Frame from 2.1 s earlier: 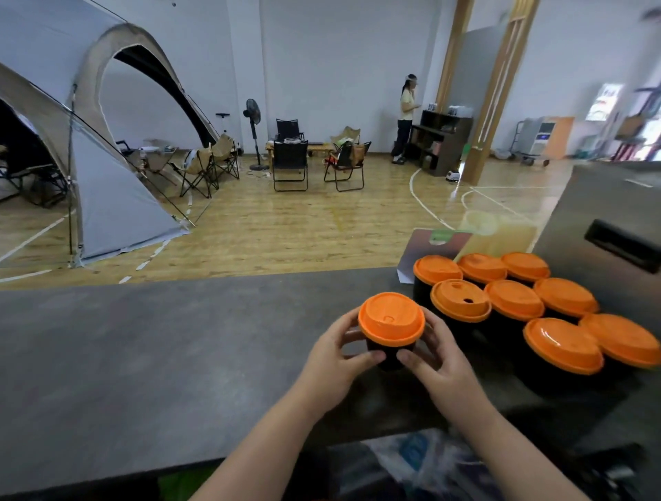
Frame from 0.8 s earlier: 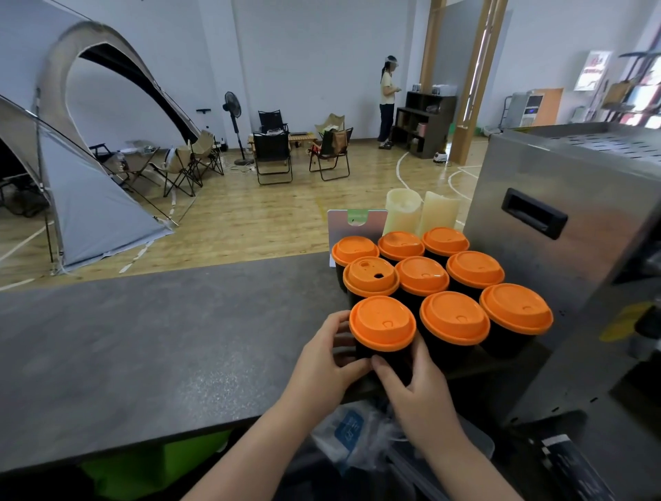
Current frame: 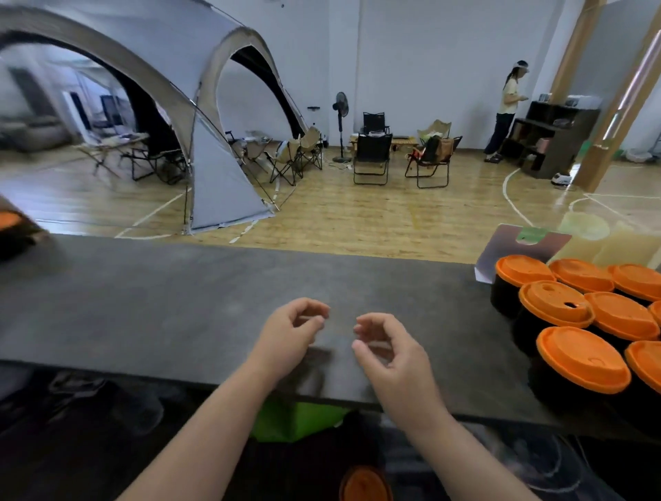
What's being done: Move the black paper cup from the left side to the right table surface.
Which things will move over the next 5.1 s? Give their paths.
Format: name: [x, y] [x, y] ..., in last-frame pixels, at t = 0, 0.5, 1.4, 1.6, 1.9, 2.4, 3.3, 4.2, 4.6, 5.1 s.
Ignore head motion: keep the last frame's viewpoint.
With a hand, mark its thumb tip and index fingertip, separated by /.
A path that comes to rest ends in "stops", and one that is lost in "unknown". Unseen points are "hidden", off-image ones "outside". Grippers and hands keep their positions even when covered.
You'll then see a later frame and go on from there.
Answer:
left hand: [319, 323]/[330, 317] [24, 295]/[33, 285] outside outside outside/[13, 245] [23, 267]/[48, 248] [23, 267]/[48, 248] [15, 264]/[45, 248] [23, 266]/[46, 249] [20, 270]/[42, 247]
right hand: [353, 343]/[353, 326] [65, 280]/[63, 269] outside outside [14, 278]/[28, 237] [55, 289]/[74, 253] [56, 284]/[69, 255] [52, 284]/[70, 253] [47, 285]/[68, 255] [42, 276]/[68, 254]

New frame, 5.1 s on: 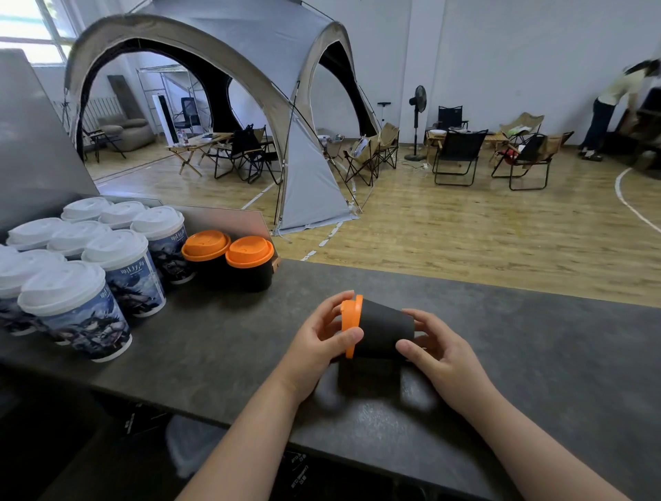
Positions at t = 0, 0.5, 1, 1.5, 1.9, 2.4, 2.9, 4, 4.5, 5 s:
black paper cup with orange lid: [377, 327] [373, 327] [376, 328] [386, 315] [419, 323] outside outside outside stops
left hand: [364, 334]/[355, 297] [362, 326]/[355, 296] [362, 330]/[354, 295] [366, 345]/[355, 296] [402, 346]/[389, 302] outside/[644, 376] outside outside outside outside
right hand: [399, 346]/[400, 311] [393, 356]/[400, 312] [393, 355]/[401, 310] [398, 347]/[403, 309] [425, 352]/[428, 311] outside outside outside outside outside

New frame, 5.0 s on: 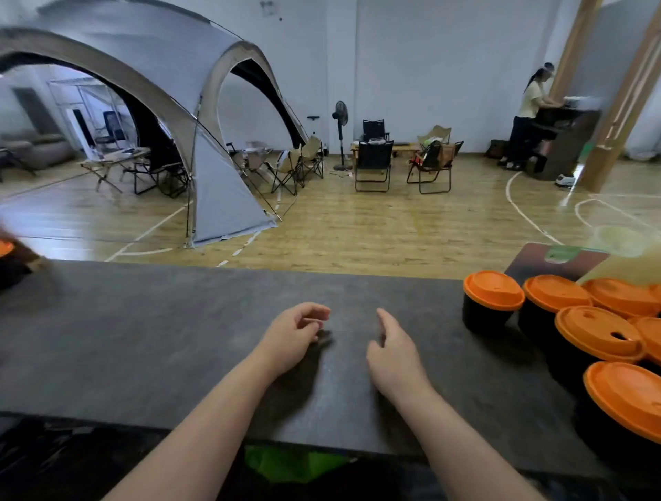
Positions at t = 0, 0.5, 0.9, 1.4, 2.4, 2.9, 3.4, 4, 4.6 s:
black paper cup with orange lid: [6, 262] [6, 262] [6, 262] [7, 268] [59, 292] stops
left hand: [313, 326]/[329, 316] [65, 308]/[78, 294] outside outside [7, 297]/[37, 272] [12, 293]/[39, 278] [4, 295]/[35, 274] [2, 292]/[30, 271] [0, 291]/[35, 276]
right hand: [375, 344]/[379, 310] [146, 312]/[148, 294] [18, 292]/[28, 268] [9, 291]/[11, 258] [27, 317]/[34, 273] [28, 317]/[46, 273] [20, 301]/[52, 274] [32, 307]/[47, 277] [38, 298]/[60, 277]

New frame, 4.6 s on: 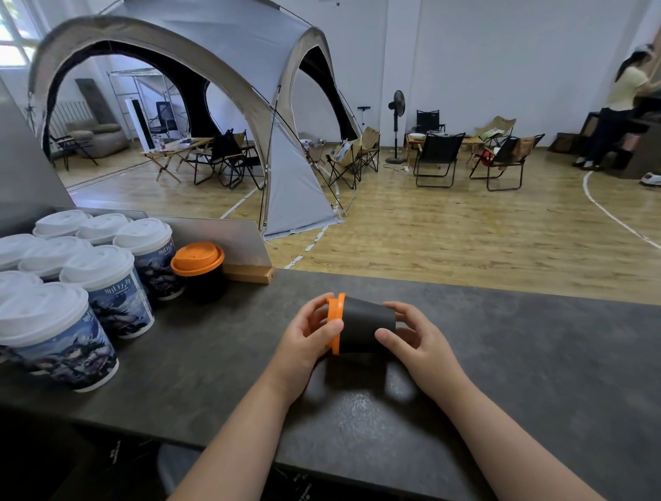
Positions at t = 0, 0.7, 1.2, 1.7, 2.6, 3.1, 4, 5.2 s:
black paper cup with orange lid: [362, 323] [362, 319] [357, 324] [358, 323] [468, 328] outside outside outside
left hand: [345, 324]/[337, 299] [346, 326]/[339, 300] [343, 321]/[337, 296] [349, 327]/[333, 289] [471, 353]/[460, 308] outside outside outside
right hand: [376, 333]/[382, 304] [375, 334]/[382, 304] [371, 344]/[378, 307] [368, 354]/[375, 310] [491, 366]/[498, 323] outside outside outside

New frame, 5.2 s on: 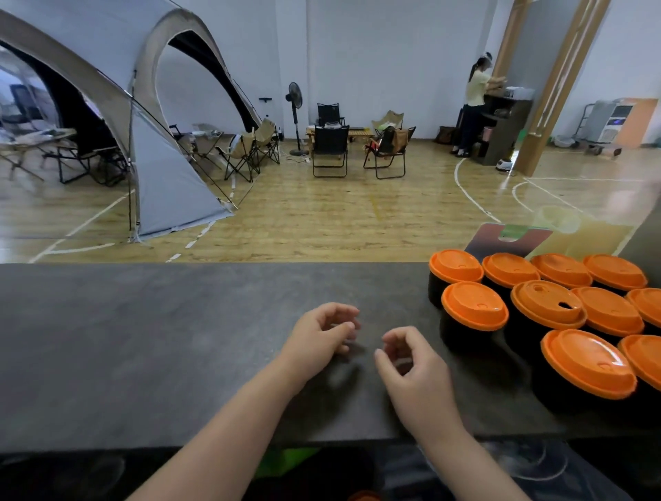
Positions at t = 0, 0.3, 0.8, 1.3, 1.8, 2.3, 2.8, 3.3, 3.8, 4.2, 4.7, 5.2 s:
glossy black cup with orange lid: outside outside outside outside outside [65, 281] [149, 300] [144, 308] [148, 302] [147, 303] [147, 303] [153, 301]
left hand: [347, 327]/[357, 317] [139, 330]/[152, 318] outside outside outside [50, 297]/[57, 281] [126, 307]/[137, 277] [119, 306]/[139, 284] [119, 298]/[138, 284] [122, 301]/[137, 282] [122, 305]/[136, 281] [121, 302]/[127, 276]
right hand: [377, 355]/[383, 348] [204, 330]/[199, 321] outside outside outside [71, 317]/[70, 265] [158, 335]/[166, 279] [141, 333]/[162, 292] [151, 329]/[166, 284] [151, 329]/[170, 283] [156, 315]/[174, 281] [162, 319]/[175, 285]

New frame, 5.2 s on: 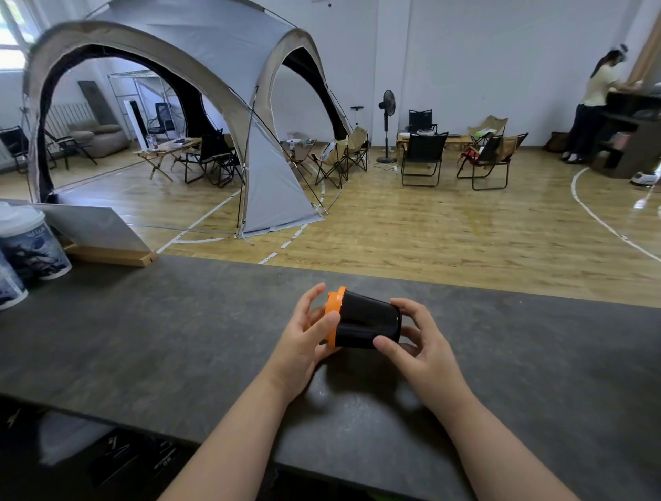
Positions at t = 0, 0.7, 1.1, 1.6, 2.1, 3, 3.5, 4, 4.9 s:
glossy black cup with orange lid: [364, 319] [356, 320] [357, 320] [370, 327] [473, 369] outside outside outside hidden
left hand: [340, 317]/[331, 287] [342, 320]/[331, 289] [343, 326]/[330, 289] [351, 349]/[348, 303] [447, 382]/[443, 335] outside outside outside [128, 411]/[141, 391]
right hand: [376, 341]/[388, 306] [375, 338]/[385, 306] [368, 346]/[380, 312] [364, 366]/[386, 317] [483, 408]/[500, 364] outside outside outside [223, 402]/[209, 401]

